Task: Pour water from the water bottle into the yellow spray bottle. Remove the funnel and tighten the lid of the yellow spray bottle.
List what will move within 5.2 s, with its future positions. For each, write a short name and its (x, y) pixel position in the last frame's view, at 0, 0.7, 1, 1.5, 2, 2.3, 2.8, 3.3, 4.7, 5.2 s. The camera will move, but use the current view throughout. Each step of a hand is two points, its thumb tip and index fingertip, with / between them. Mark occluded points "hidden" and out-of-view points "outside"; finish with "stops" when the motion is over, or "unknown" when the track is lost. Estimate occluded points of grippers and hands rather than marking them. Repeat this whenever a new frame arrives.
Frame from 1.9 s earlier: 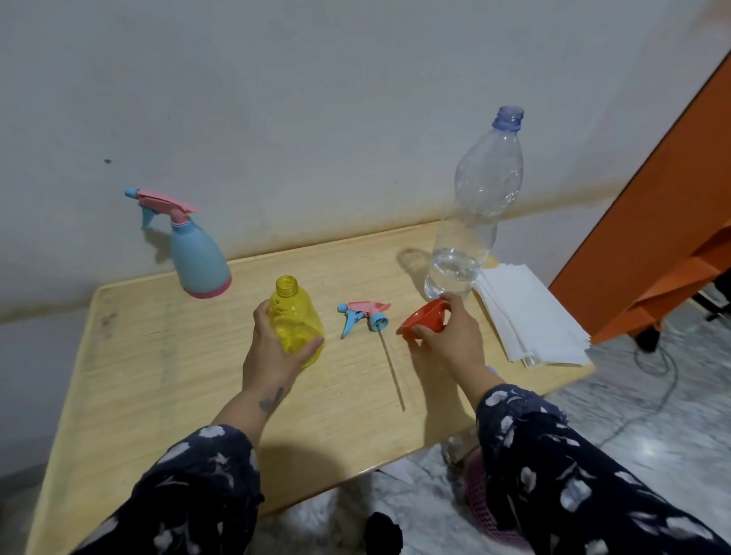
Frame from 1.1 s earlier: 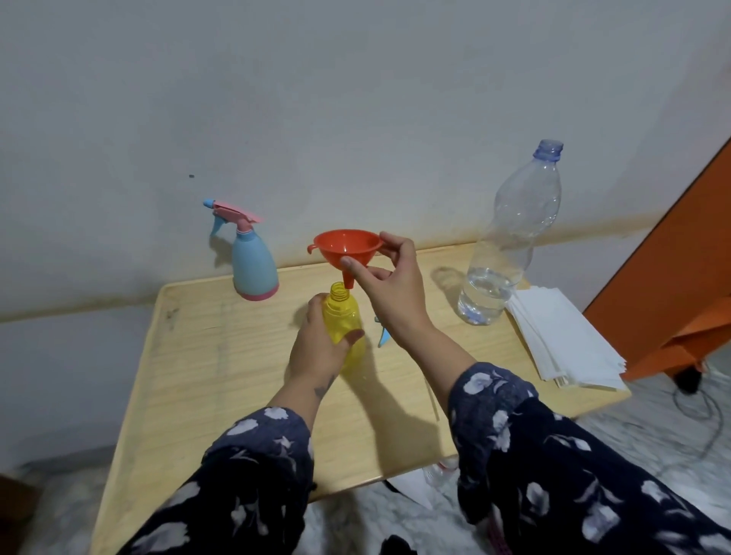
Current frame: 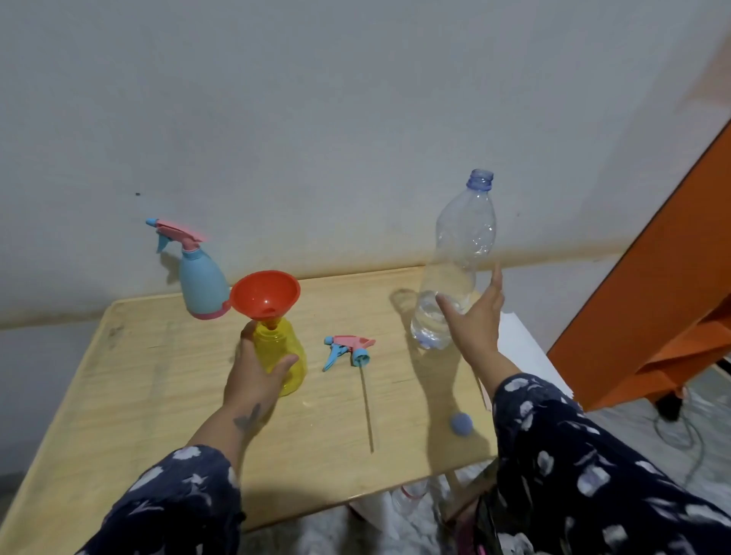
clear plastic water bottle: (456, 261) (406, 278) (390, 311) (399, 322) (397, 316) (400, 311) (400, 309) (406, 307) (445, 264) (439, 257)
left hand: (296, 352)/(255, 320) (293, 356)/(258, 335) (297, 352)/(262, 323) (295, 352)/(265, 320) (295, 351)/(262, 319) (296, 352)/(263, 319) (295, 353)/(263, 320) (294, 353)/(262, 321) (296, 352)/(260, 323) (292, 351)/(253, 315)
right hand: (439, 295)/(496, 267) (382, 276)/(397, 203) (367, 314)/(336, 232) (383, 333)/(327, 252) (390, 325)/(328, 251) (394, 321)/(328, 248) (395, 321)/(327, 247) (378, 300)/(385, 206) (392, 329)/(430, 273) (239, 321)/(301, 269)

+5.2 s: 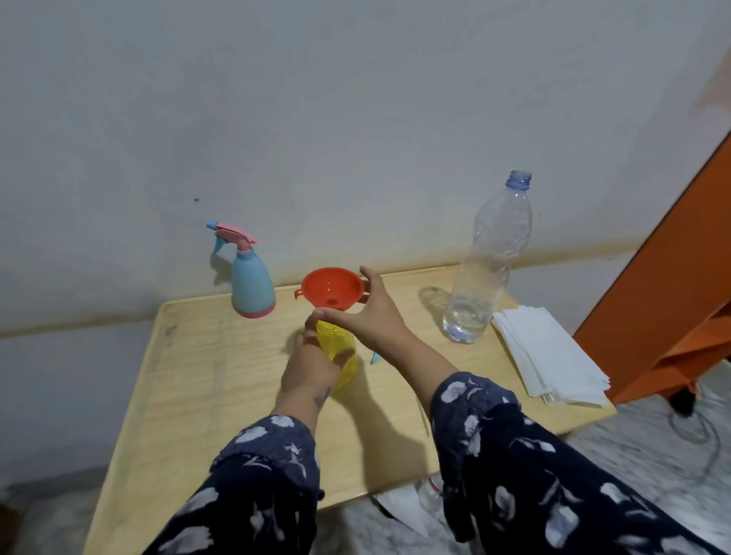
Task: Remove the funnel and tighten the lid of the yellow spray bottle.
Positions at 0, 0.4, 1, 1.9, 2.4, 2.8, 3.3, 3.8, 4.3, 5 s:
pink and blue spray head with tube: (378, 352) (378, 352) (378, 352) (378, 352) (378, 352) (387, 338) (374, 221) (337, 164) (324, 267) (317, 289)
red funnel: (332, 289) (330, 283) (331, 277) (409, 308) (407, 313) stops
right hand: (315, 312)/(361, 265) (316, 303)/(350, 255) (320, 296)/(350, 251) (396, 305)/(427, 284) (406, 314)/(414, 298) (393, 346)/(399, 337) (377, 228)/(384, 211) (347, 178)/(357, 158) (332, 279)/(339, 256) (340, 306)/(324, 262)

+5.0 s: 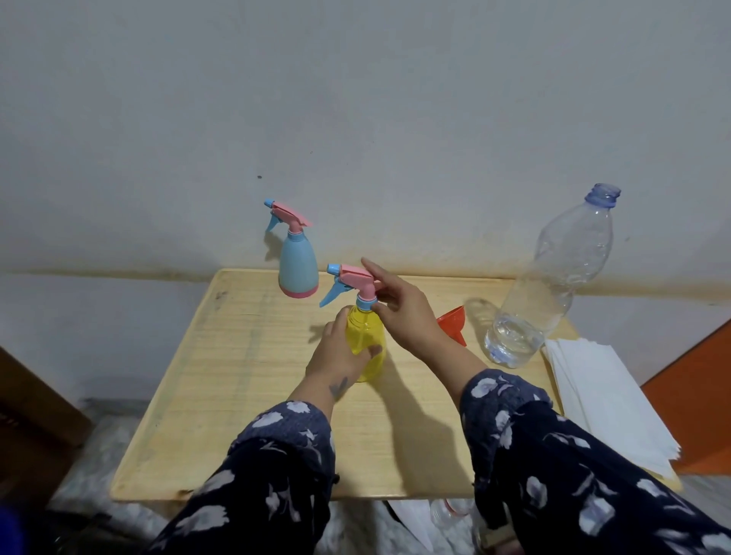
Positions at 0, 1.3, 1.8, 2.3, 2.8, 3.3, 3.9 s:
yellow spray bottle: (365, 339) (363, 342) (367, 335) (352, 358) (373, 404) outside outside
pink and blue spray head with tube: (355, 281) (371, 283) (386, 267) (368, 279) (394, 321) (488, 509) outside
left hand: (380, 343)/(353, 304) (380, 347)/(352, 306) (392, 342)/(354, 301) (382, 360)/(338, 316) (399, 410)/(356, 360) (305, 485)/(297, 462) (293, 536)/(284, 517)
right hand: (373, 303)/(365, 255) (352, 305)/(356, 269) (360, 279)/(379, 242) (348, 295)/(366, 241) (379, 310)/(424, 273) (460, 471)/(460, 434) (406, 548)/(391, 513)

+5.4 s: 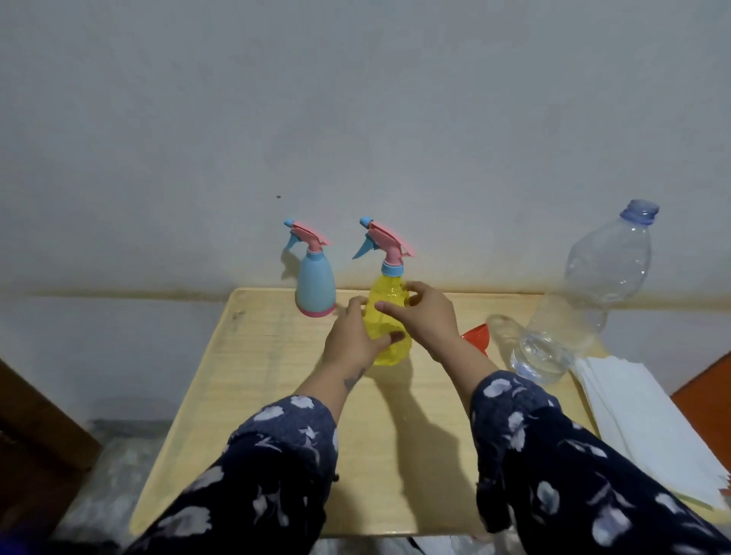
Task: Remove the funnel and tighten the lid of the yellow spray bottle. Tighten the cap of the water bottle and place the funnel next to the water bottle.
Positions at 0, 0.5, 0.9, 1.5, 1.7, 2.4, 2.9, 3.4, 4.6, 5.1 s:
yellow spray bottle: (388, 320) (380, 286) stops
blue bottle cap: (581, 479) (581, 479) (581, 479) (581, 479) (581, 479) (635, 384) (668, 198) (650, 203) (653, 211) (648, 211)
left hand: (405, 332)/(371, 301) (382, 294)/(364, 274) (378, 308)/(359, 281) (494, 322)/(482, 300) (576, 310)/(539, 271) (637, 285)/(584, 233) (638, 281)/(584, 233) (628, 281)/(578, 230) (629, 287)/(578, 234) (613, 309)/(561, 236)
right hand: (374, 302)/(400, 282) (377, 277)/(384, 258) (381, 281)/(399, 258) (495, 382)/(497, 366) (552, 427)/(549, 415) (630, 385)/(623, 374) (669, 196)/(655, 182) (637, 206)/(630, 191) (617, 201)/(643, 208) (612, 214)/(621, 208)

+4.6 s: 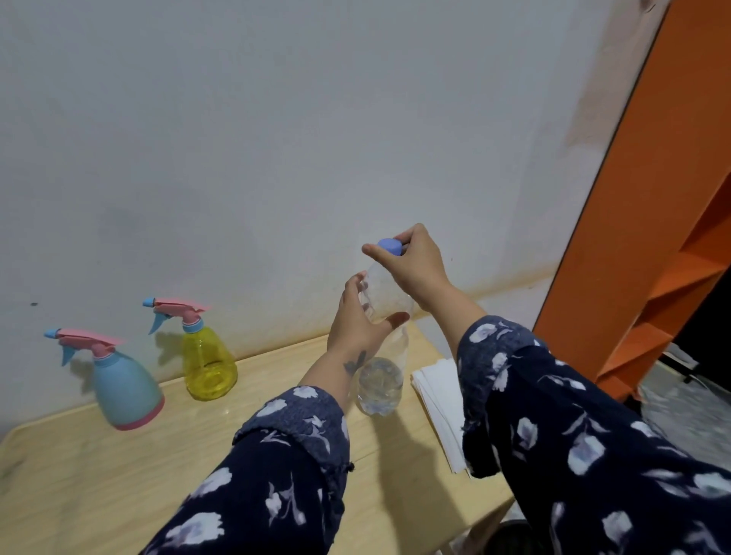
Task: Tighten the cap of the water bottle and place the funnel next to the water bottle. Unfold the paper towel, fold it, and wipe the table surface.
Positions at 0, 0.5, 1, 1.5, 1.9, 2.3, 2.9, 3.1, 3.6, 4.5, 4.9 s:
red funnel: (333, 395) (333, 395) (326, 401) (314, 356) (335, 334) (351, 340) stops
clear plastic water bottle: (385, 332) (380, 331) (384, 323) (392, 310) (394, 269) (391, 259) (389, 265) stops
blue bottle cap: (389, 247) (385, 248) (386, 246) (398, 232) (393, 203) stops
white paper towel: (443, 406) (443, 406) (443, 406) (443, 406) (443, 406) (443, 406) (443, 406) (443, 406) (443, 406) (473, 408) (471, 408)
left hand: (404, 311)/(361, 271) (399, 333)/(350, 275) (310, 411)/(339, 369) (325, 366)/(307, 332) (353, 329)/(329, 322) (362, 339)/(337, 328) (366, 364)/(347, 350) (407, 389)/(403, 378) (456, 431)/(449, 415) (468, 416)/(467, 416) (458, 414)/(459, 413)
right hand: (366, 242)/(392, 242) (365, 255)/(378, 245) (358, 373)/(399, 318) (365, 350)/(407, 308) (376, 309)/(405, 270) (378, 299)/(403, 262) (417, 343)/(422, 326) (448, 385)/(445, 370) (481, 454)/(480, 440) (506, 431)/(503, 426) (497, 439)/(489, 424)

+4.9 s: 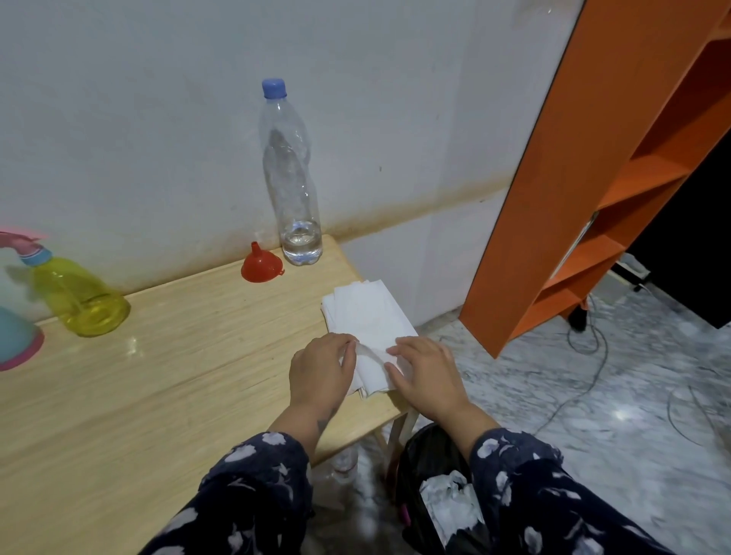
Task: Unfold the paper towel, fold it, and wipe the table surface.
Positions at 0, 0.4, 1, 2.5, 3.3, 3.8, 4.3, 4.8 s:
white paper towel: (372, 332) (367, 327) (356, 327) (64, 389) outside outside (53, 426) (61, 412)
left hand: (349, 339)/(354, 338) (331, 341)/(337, 343) (321, 295)/(330, 294) (6, 344)/(20, 347) outside outside outside (14, 408)/(6, 385)
right hand: (388, 362)/(388, 347) (395, 365)/(391, 348) (360, 309)/(366, 308) (19, 348)/(20, 350) outside (20, 377)/outside (87, 385)/(89, 351) (76, 376)/(87, 352)

